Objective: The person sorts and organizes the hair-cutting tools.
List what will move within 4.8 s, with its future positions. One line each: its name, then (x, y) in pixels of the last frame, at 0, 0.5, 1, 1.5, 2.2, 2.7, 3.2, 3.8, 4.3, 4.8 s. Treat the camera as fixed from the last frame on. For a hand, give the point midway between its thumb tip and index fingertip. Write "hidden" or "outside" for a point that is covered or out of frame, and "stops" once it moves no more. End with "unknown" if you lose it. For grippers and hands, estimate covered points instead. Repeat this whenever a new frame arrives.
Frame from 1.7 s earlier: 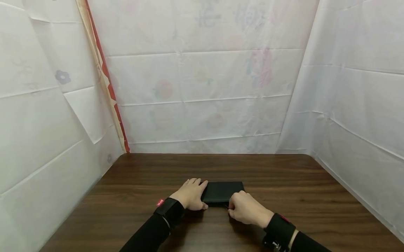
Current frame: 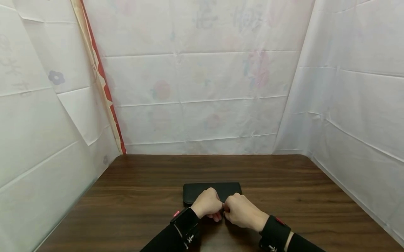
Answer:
left hand: (215, 212) (216, 213) (216, 214) (215, 211) (218, 206) stops
right hand: (220, 217) (220, 217) (222, 203) (218, 197) stops

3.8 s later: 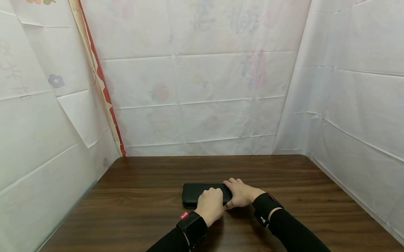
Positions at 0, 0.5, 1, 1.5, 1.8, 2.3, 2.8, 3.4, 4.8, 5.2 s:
left hand: (216, 203) (216, 205) (215, 205) (213, 207) (213, 208) (211, 208) (210, 209) (210, 209) (204, 211) (204, 212)

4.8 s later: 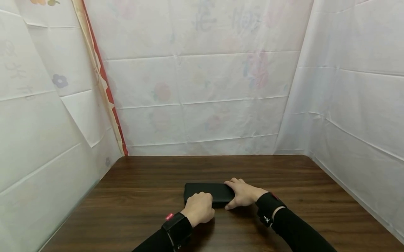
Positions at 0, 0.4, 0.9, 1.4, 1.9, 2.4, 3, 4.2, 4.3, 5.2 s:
left hand: (206, 211) (205, 211) (205, 211) (202, 211) (200, 211) (200, 212) (197, 212) (195, 212) stops

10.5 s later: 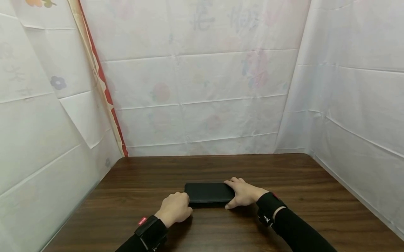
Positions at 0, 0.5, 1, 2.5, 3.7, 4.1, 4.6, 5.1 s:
left hand: (182, 212) (183, 212) (182, 211) (178, 210) (177, 204) stops

